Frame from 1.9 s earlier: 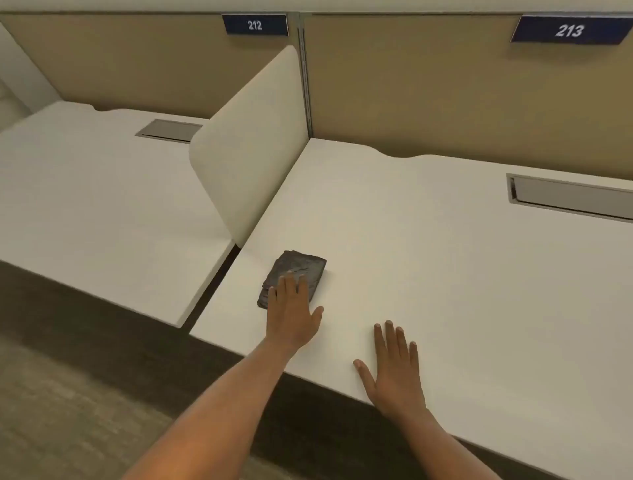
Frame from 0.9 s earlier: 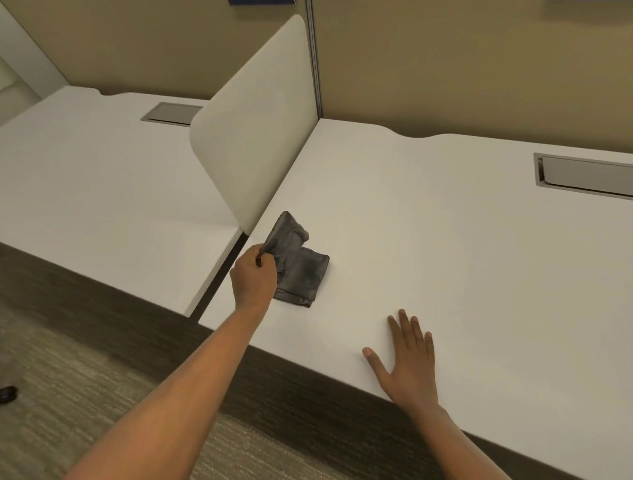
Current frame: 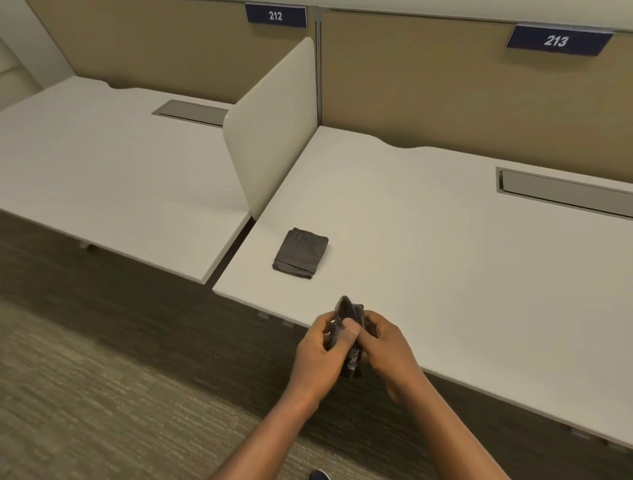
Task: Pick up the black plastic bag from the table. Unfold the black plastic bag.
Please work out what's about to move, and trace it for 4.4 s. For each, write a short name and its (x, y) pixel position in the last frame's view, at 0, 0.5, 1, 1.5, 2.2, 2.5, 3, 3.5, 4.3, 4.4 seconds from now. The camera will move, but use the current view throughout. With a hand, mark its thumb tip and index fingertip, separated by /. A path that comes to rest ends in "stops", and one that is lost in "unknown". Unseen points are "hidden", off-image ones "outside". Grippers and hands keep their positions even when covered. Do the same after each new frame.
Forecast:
black plastic bag: (349, 332) (382, 461) outside hidden hidden hidden outside outside hidden hidden
left hand: (355, 321)/(349, 311) (317, 443)/(331, 431) outside unknown
right hand: (346, 318)/(342, 319) (417, 437)/(400, 427) outside unknown

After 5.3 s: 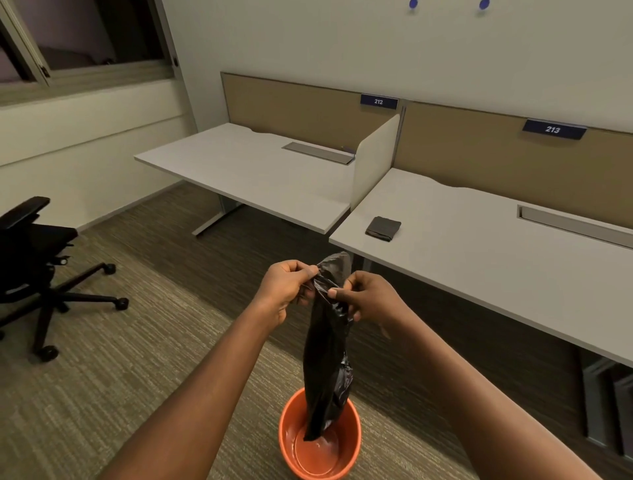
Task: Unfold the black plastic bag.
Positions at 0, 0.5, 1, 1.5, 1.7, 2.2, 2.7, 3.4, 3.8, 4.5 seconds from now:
black plastic bag: (327, 346) (331, 331) (324, 328) (302, 321) (312, 320) (301, 273) (311, 281) (336, 312) (308, 331) (333, 300)
left hand: (315, 269)/(316, 274) (311, 263)/(305, 272) (302, 280)/(312, 273) (277, 257)/(277, 254) (275, 250)/(274, 251) (273, 190)/(272, 205) (285, 231)/(309, 243) (301, 238)/(301, 235) (342, 232)/(339, 245) (257, 252)/(231, 241)
right hand: (329, 293)/(340, 293) (337, 275)/(341, 279) (326, 296)/(324, 274) (334, 296)/(340, 300) (344, 282)/(354, 276) (326, 241)/(324, 239) (311, 214)/(311, 226) (393, 218)/(410, 198) (317, 278)/(322, 275) (392, 273)/(380, 266)

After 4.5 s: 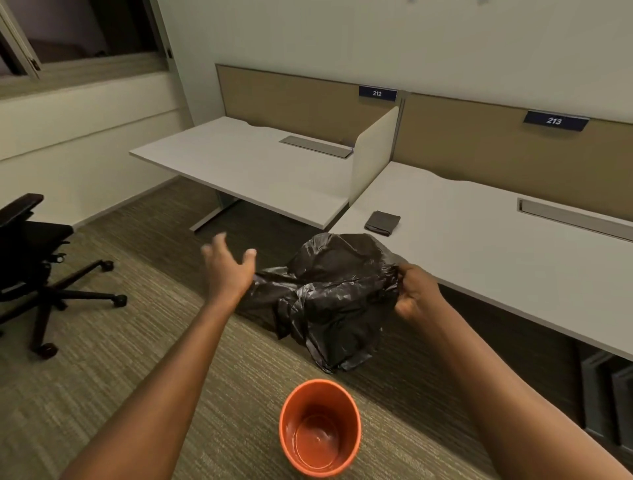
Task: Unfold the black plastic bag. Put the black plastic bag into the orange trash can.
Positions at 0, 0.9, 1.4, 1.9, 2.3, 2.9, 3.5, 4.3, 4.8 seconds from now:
black plastic bag: (331, 297) (333, 319) (325, 210) (332, 298) (339, 290) (320, 375) (325, 401) (315, 418) (312, 424)
left hand: (254, 249)/(227, 238) (279, 253)/(284, 251) (231, 129)/(237, 128) (258, 244)/(269, 243) (276, 293)/(277, 300) (254, 342)/(263, 335) (271, 390)/(272, 380) (277, 414)/(274, 408) (271, 403)/(275, 407)
right hand: (392, 269)/(380, 263) (390, 314)/(396, 318) (428, 154)/(421, 148) (392, 251)/(380, 254) (368, 334)/(367, 328) (385, 342)/(376, 331) (368, 375)/(361, 365) (345, 400)/(345, 395) (348, 396)/(345, 395)

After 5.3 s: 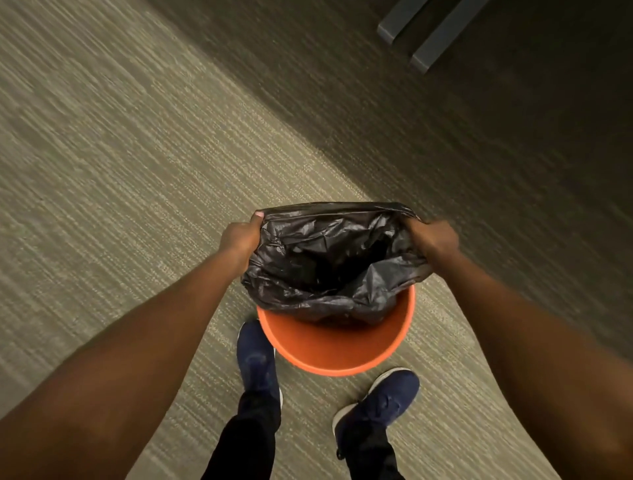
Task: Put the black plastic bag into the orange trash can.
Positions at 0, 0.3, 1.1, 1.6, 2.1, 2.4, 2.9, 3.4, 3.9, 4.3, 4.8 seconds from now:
black plastic bag: (334, 260) (336, 268) (340, 271) (342, 290) (336, 298) (336, 289) (337, 290) (341, 281) (338, 287) (354, 284) (396, 309)
orange trash can: (335, 302) (335, 302) (335, 302) (335, 302) (335, 302) (335, 302) (335, 302) (341, 281) (338, 287) (355, 283) (394, 310)
left hand: (260, 207)/(266, 234) (271, 244)/(266, 259) (261, 305)/(258, 307) (259, 309)/(276, 312) (307, 382)/(303, 375) (297, 368)/(295, 360) (262, 333)/(273, 328) (271, 302)/(283, 297) (255, 288)/(269, 295) (304, 293)/(304, 279) (310, 312)/(316, 293)
right hand: (405, 216)/(410, 238) (393, 245)/(399, 258) (422, 282)/(429, 285) (426, 287)/(407, 294) (389, 361)/(389, 343) (389, 358)/(390, 359) (410, 324)/(402, 321) (419, 279)/(402, 283) (425, 278)/(406, 291) (410, 267)/(408, 261) (340, 263)/(337, 273)

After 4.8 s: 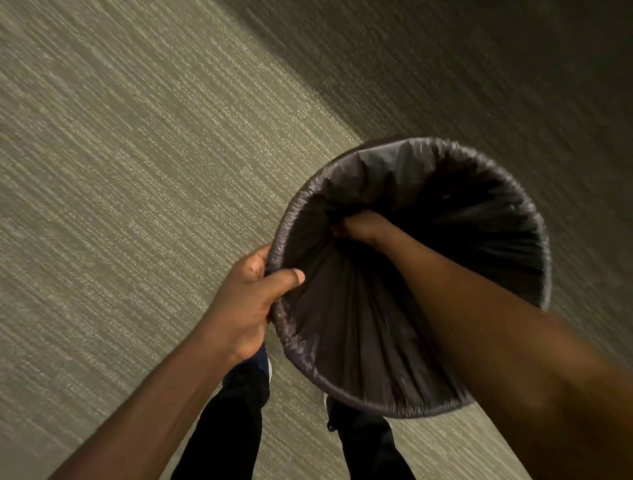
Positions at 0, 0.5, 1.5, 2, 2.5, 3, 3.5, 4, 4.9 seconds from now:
black plastic bag: (405, 277) (390, 228) (476, 155) outside outside outside outside outside outside
orange trash can: (405, 277) (395, 233) (535, 156) hidden hidden hidden outside outside outside
left hand: (301, 277)/(308, 254) (296, 256)/(293, 230) (248, 115)/(290, 149) (600, 348)/(593, 328) outside outside outside outside outside
right hand: (338, 223)/(334, 235) (348, 234)/(355, 237) (574, 257)/(554, 250) outside outside outside outside (573, 14)/(570, 5) (541, 56)/(527, 59)

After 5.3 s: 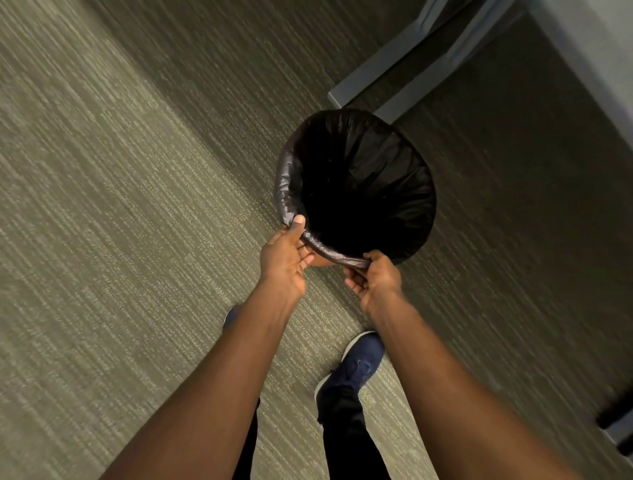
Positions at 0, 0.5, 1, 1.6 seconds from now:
black plastic bag: (355, 188) (359, 190) (373, 189) (440, 130)
orange trash can: (354, 191) (359, 192) (373, 191) (436, 136)
left hand: (308, 220)/(309, 223) (311, 230)/(311, 229) (322, 224)/(322, 224) (347, 227)/(335, 226)
right hand: (363, 256)/(358, 256) (368, 257)/(360, 257) (378, 251)/(373, 251) (429, 191)/(424, 190)

